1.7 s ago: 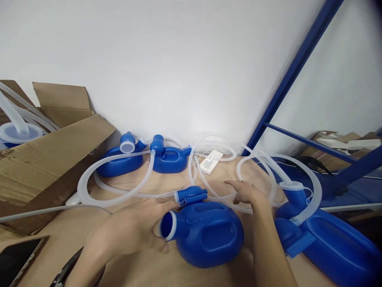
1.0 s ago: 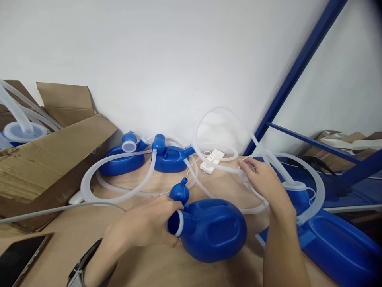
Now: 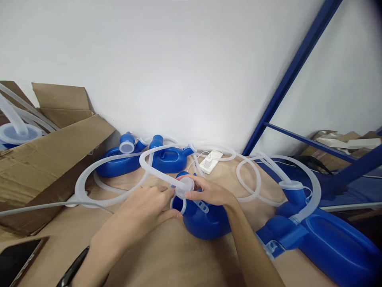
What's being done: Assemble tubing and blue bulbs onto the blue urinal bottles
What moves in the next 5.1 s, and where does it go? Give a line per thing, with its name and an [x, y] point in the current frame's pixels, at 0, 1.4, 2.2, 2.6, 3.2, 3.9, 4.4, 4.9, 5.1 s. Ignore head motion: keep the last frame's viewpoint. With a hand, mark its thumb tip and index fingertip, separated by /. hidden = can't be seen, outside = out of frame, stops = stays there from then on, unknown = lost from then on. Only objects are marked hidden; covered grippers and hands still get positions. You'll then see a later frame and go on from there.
left hand: [178, 205]/[175, 198] [179, 201]/[177, 195] [181, 201]/[179, 197] [183, 202]/[181, 192] [174, 205]/[183, 190] [175, 202]/[179, 199] [184, 201]/[181, 197] [186, 201]/[180, 191] [187, 199]/[182, 191]
right hand: [182, 196]/[176, 183] [200, 218]/[192, 191] [198, 219]/[190, 191] [198, 218]/[190, 191] [199, 218]/[192, 190] [196, 218]/[189, 193] [196, 222]/[194, 191] stops

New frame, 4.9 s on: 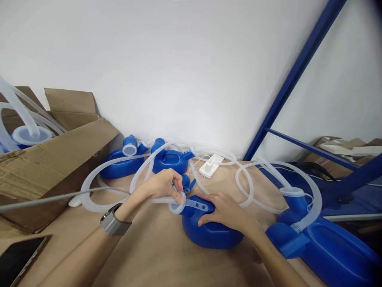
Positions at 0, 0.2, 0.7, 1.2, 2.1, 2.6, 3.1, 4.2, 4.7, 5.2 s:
blue urinal bottle: [211, 228] [211, 229] [211, 231] [208, 236] [210, 233] [209, 240] [208, 243] [210, 246] [211, 246] [194, 239]
left hand: [186, 204]/[180, 194] [186, 202]/[182, 194] [169, 215]/[176, 204] [183, 215]/[173, 189] [181, 214]/[167, 190] [179, 221]/[162, 216] [179, 260]/[193, 256] [175, 210]/[174, 219] [179, 220]/[184, 215] [160, 218]/[168, 214]
right hand: [195, 223]/[193, 200] [195, 223]/[193, 197] [195, 222]/[193, 197] [191, 229]/[190, 203] [191, 209]/[187, 200] [188, 215]/[185, 205] [185, 215]/[182, 205] [187, 212]/[182, 205] [187, 213]/[183, 204] [202, 191]/[200, 184]

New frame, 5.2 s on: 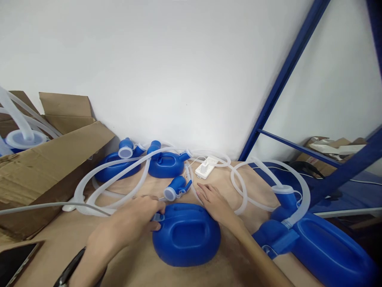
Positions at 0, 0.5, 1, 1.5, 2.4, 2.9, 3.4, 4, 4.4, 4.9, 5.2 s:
blue urinal bottle: [186, 234] [161, 223] [175, 228] stops
translucent tube with cap: [158, 151] [154, 150] [152, 149] [152, 147] [142, 150] [142, 148] [144, 148] [146, 145] [144, 145] stops
blue bulb with handle: [176, 187] [176, 187] [175, 184] [179, 183] [168, 174] [172, 182] [174, 196] [185, 221] [175, 190] [164, 181] [170, 183]
left hand: [155, 218]/[163, 215] [135, 213]/[142, 205] [168, 188]/[163, 184] [177, 192]/[172, 182] [148, 160]/[156, 158] [154, 171]/[160, 169] [177, 193]/[162, 181] [192, 239]/[170, 217] [175, 191]/[165, 182] [159, 174]/[150, 169] [168, 178]/[158, 173]
right hand: [197, 191]/[196, 185] [201, 199]/[199, 194] [222, 194]/[215, 191] [220, 182]/[215, 170] [217, 190]/[211, 182] [213, 192]/[205, 178] [221, 204]/[210, 192] [229, 222]/[213, 210] [227, 200]/[225, 178] [224, 182]/[208, 174] [224, 178]/[208, 183]

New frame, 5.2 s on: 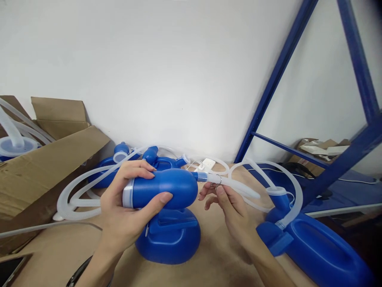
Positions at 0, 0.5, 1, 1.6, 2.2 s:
blue bulb with handle: [164, 190] [182, 196] [187, 202] [191, 204] [186, 200]
left hand: [162, 184]/[153, 180] [184, 195]/[172, 189] [195, 211]/[181, 204] [194, 216]/[185, 225] [195, 209]/[179, 200]
right hand: [217, 183]/[202, 188] [214, 185]/[204, 197] [213, 187]/[210, 205] [213, 188]/[213, 209] [221, 181]/[206, 181]

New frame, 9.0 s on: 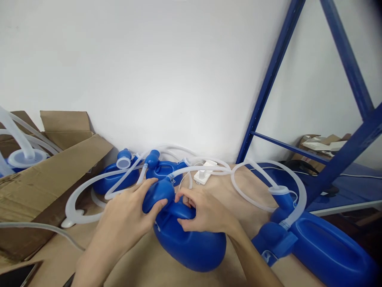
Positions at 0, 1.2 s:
blue urinal bottle: [191, 238] [265, 152]
translucent tube with cap: [164, 148] [234, 44]
blue bulb with handle: [159, 196] [313, 142]
left hand: [162, 195]/[158, 182] [155, 204]/[153, 181]
right hand: [182, 222]/[176, 204] [297, 157]/[320, 154]

